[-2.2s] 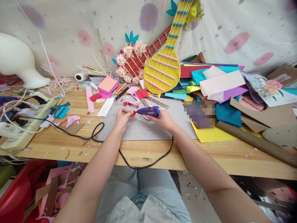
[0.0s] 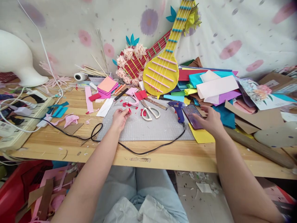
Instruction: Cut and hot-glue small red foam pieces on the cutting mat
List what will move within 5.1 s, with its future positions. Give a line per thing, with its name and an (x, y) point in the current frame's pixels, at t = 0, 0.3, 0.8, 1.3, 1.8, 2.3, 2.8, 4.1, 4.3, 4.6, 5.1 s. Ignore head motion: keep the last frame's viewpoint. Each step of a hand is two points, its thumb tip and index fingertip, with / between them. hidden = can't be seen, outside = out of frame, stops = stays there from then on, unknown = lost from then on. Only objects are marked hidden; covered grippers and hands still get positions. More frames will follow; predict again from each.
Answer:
left hand: (128, 109)/(122, 110) (128, 109)/(122, 110) (127, 108)/(120, 110) (128, 108)/(121, 110) (130, 109)/(124, 111) (131, 109)/(125, 109) (132, 109)/(126, 108) (134, 111)/(132, 112) (134, 110)/(132, 113) (134, 110)/(133, 112) (130, 108)/(129, 111)
right hand: (192, 115)/(198, 108) (199, 125)/(202, 115) (205, 121)/(202, 114) (190, 121)/(190, 120) (132, 114)/(132, 114) (131, 112)/(129, 113) (132, 113)/(130, 115) (133, 116)/(132, 117) (132, 115)/(132, 118) (133, 115)/(132, 118) (148, 110)/(149, 109)

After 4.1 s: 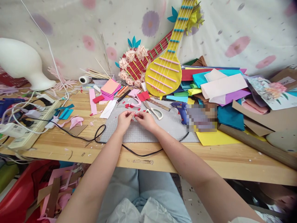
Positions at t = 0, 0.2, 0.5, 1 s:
right hand: (135, 117)/(134, 119) (135, 117)/(134, 119) (135, 117)/(134, 119) (150, 111)/(151, 110)

